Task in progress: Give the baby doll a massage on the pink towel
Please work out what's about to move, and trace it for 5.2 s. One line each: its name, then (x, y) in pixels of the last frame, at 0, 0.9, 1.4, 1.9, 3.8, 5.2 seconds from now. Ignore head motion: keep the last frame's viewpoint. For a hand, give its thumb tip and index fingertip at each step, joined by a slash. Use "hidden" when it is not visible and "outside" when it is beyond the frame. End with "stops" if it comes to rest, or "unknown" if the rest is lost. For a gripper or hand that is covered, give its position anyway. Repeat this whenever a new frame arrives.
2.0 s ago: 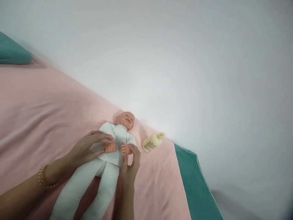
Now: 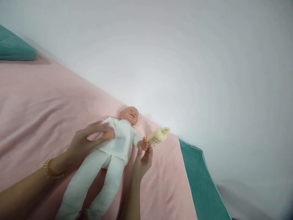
left hand: (107, 134)/(108, 130) (89, 117)/(93, 115) unknown
right hand: (137, 147)/(143, 139) (148, 148)/(154, 141) unknown

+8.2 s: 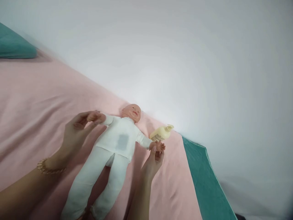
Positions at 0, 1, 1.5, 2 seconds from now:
left hand: (95, 121)/(98, 114) (109, 130)/(110, 124) unknown

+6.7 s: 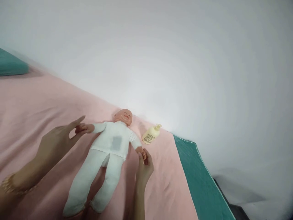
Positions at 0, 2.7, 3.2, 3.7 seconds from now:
right hand: (141, 152)/(142, 148) (141, 144)/(143, 138) (139, 119)/(138, 121) (141, 121)/(138, 122)

